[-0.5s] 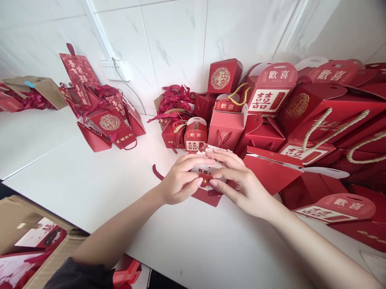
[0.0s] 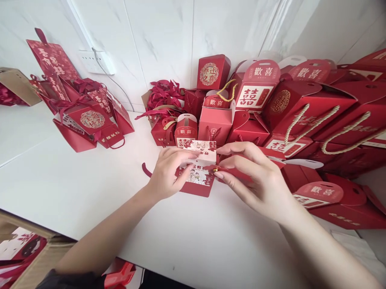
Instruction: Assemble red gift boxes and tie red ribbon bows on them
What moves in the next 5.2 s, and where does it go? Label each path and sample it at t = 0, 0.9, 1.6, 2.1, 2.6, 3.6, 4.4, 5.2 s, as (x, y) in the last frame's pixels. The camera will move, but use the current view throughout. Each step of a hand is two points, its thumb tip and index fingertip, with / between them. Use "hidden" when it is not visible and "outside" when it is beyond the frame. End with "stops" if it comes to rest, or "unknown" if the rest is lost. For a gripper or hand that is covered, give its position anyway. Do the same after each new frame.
red gift box with window: (197, 177) (194, 182) (195, 183) (196, 182) (204, 184) stops
white printed wedding card: (197, 159) (192, 172) (195, 173) (195, 172) (202, 175) (206, 174) stops
red flower-ended strap: (212, 170) (196, 176) (199, 176) (199, 176) (209, 177) (212, 172) (206, 169) (209, 167)
left hand: (191, 166)/(196, 160) (181, 159)/(190, 141) (196, 163)/(196, 155) (172, 288)/(201, 244) (207, 177)/(223, 166) (205, 165)/(214, 161) (197, 171)/(206, 167) (205, 170)/(206, 169)
right hand: (220, 175)/(218, 173) (203, 177)/(198, 176) (205, 179)/(202, 181) (207, 178)/(201, 180) (217, 178)/(212, 183) (219, 177)/(218, 183) (213, 169)/(206, 169) (214, 170)/(211, 171)

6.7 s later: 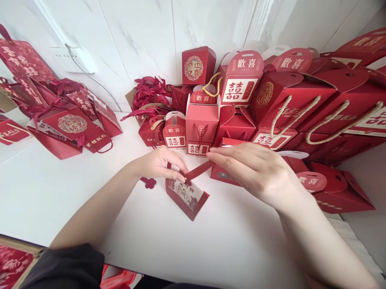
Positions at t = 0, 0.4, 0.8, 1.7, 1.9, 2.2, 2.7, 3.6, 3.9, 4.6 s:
red gift box with window: (186, 197) (193, 202) (191, 202) (191, 202) (191, 202) (191, 201) (189, 198) (192, 176) stops
white printed wedding card: (187, 193) (193, 200) (189, 198) (190, 197) (189, 197) (188, 197) (186, 196) (191, 171) stops
red flower-ended strap: (198, 170) (197, 171) (194, 173) (194, 174) (194, 175) (192, 178) (192, 177) (188, 155) (188, 155) (196, 153)
left hand: (185, 183)/(189, 180) (191, 192)/(193, 190) (187, 188)/(190, 185) (188, 189)/(193, 184) (187, 190)/(193, 184) (189, 188)/(190, 185) (192, 181)/(194, 168) (192, 161)/(193, 160) (191, 162)/(194, 160) (193, 161)/(188, 169)
right hand: (226, 165)/(208, 163) (207, 160)/(199, 159) (201, 172)/(189, 175) (200, 174)/(192, 180) (202, 176)/(192, 180) (197, 181)/(194, 182) (197, 179)/(198, 183) (204, 158)/(196, 155) (202, 158)/(194, 155) (199, 159)/(197, 158)

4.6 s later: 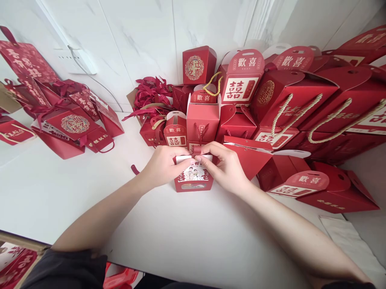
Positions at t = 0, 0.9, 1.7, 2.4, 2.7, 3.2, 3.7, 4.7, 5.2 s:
red gift box with window: (194, 175) (193, 177) (190, 177) (194, 175) (195, 174) (193, 176) (192, 176) (188, 179) (189, 183)
white printed wedding card: (193, 170) (193, 173) (190, 173) (194, 170) (194, 168) (193, 171) (191, 171) (188, 174) (189, 177)
right hand: (200, 157)/(198, 157) (198, 158)/(201, 160) (200, 163)/(200, 160) (202, 162)/(200, 159) (204, 163)/(202, 156) (199, 161)/(201, 159) (199, 161)/(200, 159) (198, 164)/(198, 159) (199, 166)/(200, 167)

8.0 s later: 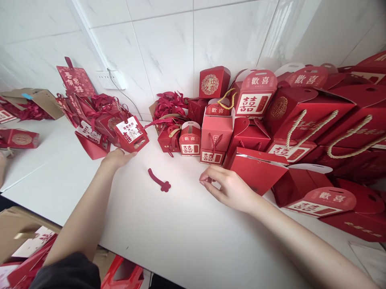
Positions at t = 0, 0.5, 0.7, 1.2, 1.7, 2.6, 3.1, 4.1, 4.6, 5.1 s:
red flower-ended strap: (159, 181) (167, 185) (175, 188) (199, 169) (207, 150) (212, 168) (207, 164) (214, 179) (202, 196) (208, 189)

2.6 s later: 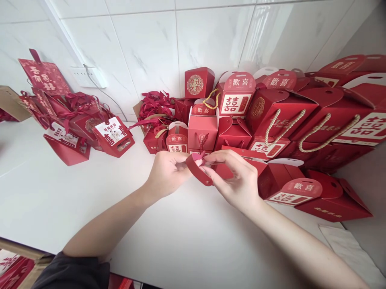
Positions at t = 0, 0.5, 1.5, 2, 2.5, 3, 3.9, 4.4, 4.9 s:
red flower-ended strap: (197, 169) (193, 165) (201, 179) (190, 197) (195, 190) stops
white printed wedding card: hidden hidden hidden hidden hidden hidden (157, 99) (146, 88) (142, 55)
left hand: (202, 165)/(201, 172) (203, 167)/(203, 170) (201, 177)/(201, 192) (154, 133)/(150, 139) (170, 107)/(171, 107) (160, 108)/(157, 107) (158, 101)/(155, 99) (152, 101)/(153, 101) (166, 93)/(168, 100)
right hand: (206, 168)/(206, 164) (211, 167)/(207, 167) (207, 186)/(197, 181) (190, 198)/(190, 198) (211, 185)/(208, 186) (218, 176)/(216, 179) (220, 173)/(221, 179) (216, 174)/(220, 181) (220, 166)/(214, 163)

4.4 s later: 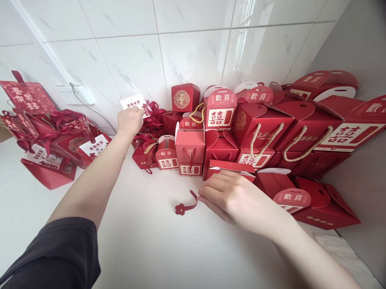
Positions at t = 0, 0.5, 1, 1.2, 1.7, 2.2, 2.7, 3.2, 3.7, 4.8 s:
white printed wedding card: (135, 105) (126, 80) (203, 183) (233, 175) (302, 172) (310, 267) (300, 262) (287, 249) (288, 256) (260, 215)
red gift box with window: (231, 170) (231, 170) (231, 170) (231, 170) (233, 192) (233, 211) (232, 204) (228, 199) (227, 204) (217, 194)
left hand: (141, 118)/(143, 117) (153, 113)/(155, 119) (203, 201)/(193, 217) (217, 211)/(204, 214) (220, 169)/(213, 175) (216, 201)/(200, 210) (214, 201)/(199, 212) (212, 199)/(213, 185) (210, 203)/(207, 194) (205, 190)/(200, 180)
right hand: (204, 196)/(210, 202) (207, 188)/(202, 184) (224, 179)/(216, 171) (257, 161)/(250, 156) (356, 143)/(354, 169) (270, 235)/(257, 227) (256, 217)/(265, 235) (255, 208)/(266, 227) (254, 223)/(223, 197) (235, 187)/(241, 195)

